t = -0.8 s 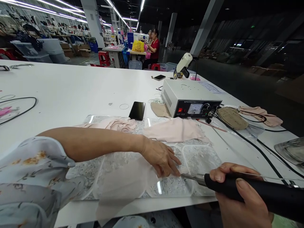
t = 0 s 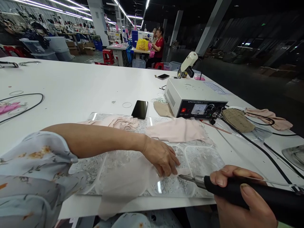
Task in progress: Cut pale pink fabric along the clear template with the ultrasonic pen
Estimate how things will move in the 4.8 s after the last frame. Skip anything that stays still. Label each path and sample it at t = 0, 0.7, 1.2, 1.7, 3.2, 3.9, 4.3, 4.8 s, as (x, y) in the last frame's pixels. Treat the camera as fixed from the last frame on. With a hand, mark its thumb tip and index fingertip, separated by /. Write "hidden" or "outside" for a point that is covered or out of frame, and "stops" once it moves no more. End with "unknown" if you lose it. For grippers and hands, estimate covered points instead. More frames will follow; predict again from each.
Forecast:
black ultrasonic cutting pen: (252, 193) (243, 192) (238, 190) (236, 191) (228, 193) (265, 199) outside (289, 214)
pale pink fabric piece: (132, 177) (131, 179) (130, 179) (130, 180) (130, 181) (148, 173) (165, 176) (168, 174)
left hand: (161, 178)/(157, 177) (163, 180)/(160, 176) (162, 178)/(160, 177) (162, 182)/(160, 178) (159, 182)/(160, 179) (155, 178)/(161, 171) (160, 187)/(169, 181) (160, 185)/(172, 183)
right hand: (240, 183)/(239, 178) (226, 180)/(227, 177) (221, 178)/(220, 173) (215, 178)/(217, 176) (203, 179)/(205, 177) (234, 181)/(232, 176) (273, 204)/(268, 196) (258, 192)/(249, 183)

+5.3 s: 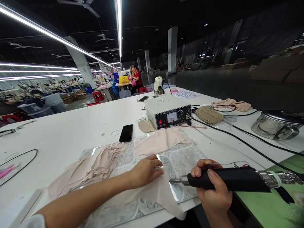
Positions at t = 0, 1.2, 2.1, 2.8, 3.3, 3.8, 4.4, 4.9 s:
black ultrasonic cutting pen: (229, 179) (232, 173) (217, 169) (219, 173) (217, 171) (217, 173) stops
pale pink fabric piece: (150, 189) (151, 191) (154, 192) stops
left hand: (161, 174)/(162, 171) (162, 169)/(164, 172) (161, 176)/(170, 173) (163, 177)/(168, 174) (163, 174)/(167, 173) (162, 174)/(164, 175) stops
right hand: (210, 170)/(207, 166) (210, 163)/(209, 159) (200, 163)/(196, 158) (201, 165)/(198, 160) (199, 164)/(197, 160) (199, 164)/(198, 161) stops

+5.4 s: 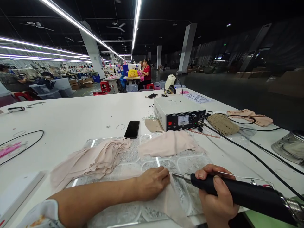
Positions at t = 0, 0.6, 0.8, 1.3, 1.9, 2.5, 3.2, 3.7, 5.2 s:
black ultrasonic cutting pen: (237, 192) (233, 189) (233, 188) (228, 185) (248, 197) (251, 202) (240, 188) (240, 188) (246, 196)
left hand: (165, 181)/(166, 182) (164, 182)/(165, 182) (164, 182)/(166, 182) (165, 182)/(166, 182) (172, 181)/(169, 178) (172, 181)/(174, 180) (171, 182)/(172, 182) (171, 184)/(174, 185) (174, 186)/(173, 187)
right hand: (215, 177)/(215, 172) (209, 173)/(211, 172) (209, 173)/(211, 171) (204, 170)/(207, 170) (223, 182)/(221, 179) (226, 186)/(222, 181) (214, 172)/(215, 169) (213, 170)/(215, 169) (219, 178)/(218, 177)

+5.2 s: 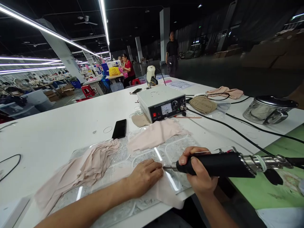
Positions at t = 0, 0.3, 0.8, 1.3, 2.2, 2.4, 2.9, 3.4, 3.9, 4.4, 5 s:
black ultrasonic cutting pen: (215, 165) (215, 163) (216, 163) (221, 169) (229, 173) (229, 175) (230, 181) (233, 185) (227, 181) (223, 179) (233, 190)
pale pink fabric piece: (152, 186) (152, 186) (152, 187) (152, 187) (152, 183) (153, 183) (152, 182) (151, 184) (150, 183) (150, 181) (148, 173)
left hand: (162, 173)/(163, 174) (162, 175)/(164, 175) (162, 179)/(165, 178) (162, 179)/(164, 178) (163, 179)/(164, 176) (163, 180)/(164, 177) (162, 182)/(164, 181) (162, 187)/(165, 184) (162, 186)/(165, 184) (160, 182)/(164, 181) (156, 175)/(159, 175)
right hand: (194, 156)/(193, 155) (192, 155)/(192, 154) (194, 156)/(194, 155) (198, 162)/(197, 159) (207, 164)/(204, 162) (208, 167)/(204, 164) (207, 171)/(205, 170) (209, 175)/(207, 171) (202, 170)/(202, 167) (200, 170)/(200, 167) (208, 178)/(207, 173)

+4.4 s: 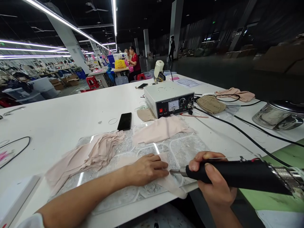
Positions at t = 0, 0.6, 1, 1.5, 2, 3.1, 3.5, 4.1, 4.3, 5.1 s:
black ultrasonic cutting pen: (233, 175) (242, 186) (247, 192) (247, 196) (243, 193) (235, 189) (230, 184) (224, 177) (221, 175) (216, 168)
pale pink fabric piece: (153, 172) (155, 165) (155, 165) (154, 165) (150, 166) (147, 166) (146, 166) stops
left hand: (164, 174)/(167, 174) (160, 167)/(162, 167) (160, 173)/(162, 172) (161, 179)/(165, 176) (161, 190)/(166, 181) (161, 194)/(167, 183) stops
right hand: (208, 165)/(209, 162) (216, 173)/(215, 169) (219, 178)/(218, 172) (220, 181)/(218, 177) (223, 181)/(222, 176) (214, 178)/(214, 172) (207, 173)/(207, 169) (201, 167)/(203, 164) (197, 165)/(200, 164) (193, 158)/(195, 157)

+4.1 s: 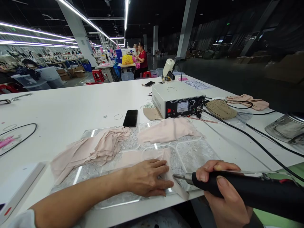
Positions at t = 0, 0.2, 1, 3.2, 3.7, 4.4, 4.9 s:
black ultrasonic cutting pen: (245, 189) (240, 186) (234, 178) (251, 170) (257, 168) (253, 169) (259, 173)
pale pink fabric piece: (155, 167) (155, 166) (154, 166) outside outside stops
pale pink fabric piece: (167, 130) (167, 130) (167, 130) (167, 130) (172, 129) (168, 145) (164, 163)
left hand: (167, 197)/(171, 185) (167, 197)/(172, 185) (167, 198)/(171, 186) (116, 169)/(119, 169) (160, 141)/(160, 143) (152, 162)/(153, 168) (169, 170)/(173, 159)
right hand: (217, 174)/(218, 172) (211, 172)/(214, 170) (207, 164)/(209, 163) (246, 159)/(247, 154) (241, 155)/(244, 151) (243, 161)/(248, 155) (245, 162)/(249, 156)

